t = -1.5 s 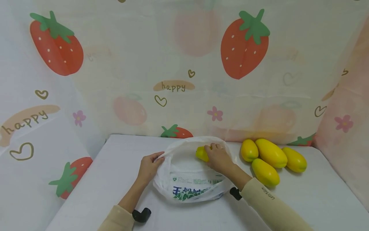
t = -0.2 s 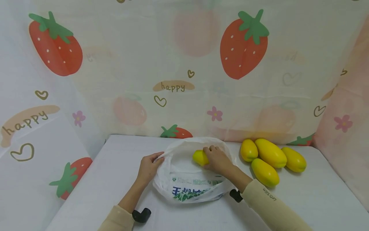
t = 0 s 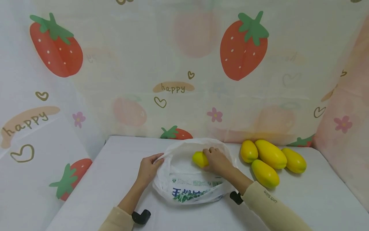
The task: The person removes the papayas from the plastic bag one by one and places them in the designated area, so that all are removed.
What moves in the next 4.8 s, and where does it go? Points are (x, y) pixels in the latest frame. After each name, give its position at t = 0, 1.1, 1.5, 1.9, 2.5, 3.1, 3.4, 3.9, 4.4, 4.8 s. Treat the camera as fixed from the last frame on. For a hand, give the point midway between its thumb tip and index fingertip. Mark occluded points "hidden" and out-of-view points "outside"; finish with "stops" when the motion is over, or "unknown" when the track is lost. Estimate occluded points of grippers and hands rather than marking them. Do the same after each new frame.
yellow papaya: (202, 160) (203, 161) (205, 160) (209, 155) (215, 155) (217, 153) (220, 151) (224, 150) (231, 148) (239, 147)
right hand: (200, 157) (201, 159) (202, 158) (206, 154) (211, 153) (214, 151) (216, 149) (219, 148) (226, 146) (233, 144)

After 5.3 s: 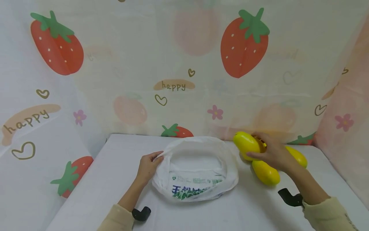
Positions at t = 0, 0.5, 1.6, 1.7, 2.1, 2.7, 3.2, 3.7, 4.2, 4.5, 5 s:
yellow papaya: (248, 146) (259, 147) (286, 158) (287, 160) (290, 166) (294, 173) (294, 180) (295, 181) stops
right hand: (241, 143) (252, 144) (276, 153) (277, 155) (282, 159) (285, 165) (284, 171) stops

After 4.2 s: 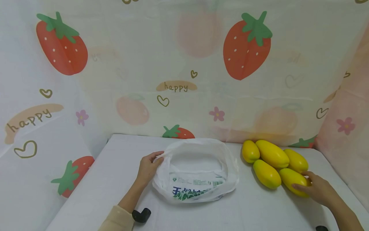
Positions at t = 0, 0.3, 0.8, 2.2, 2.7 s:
right hand: (287, 175) (287, 174) (285, 174) (287, 169) (279, 163)

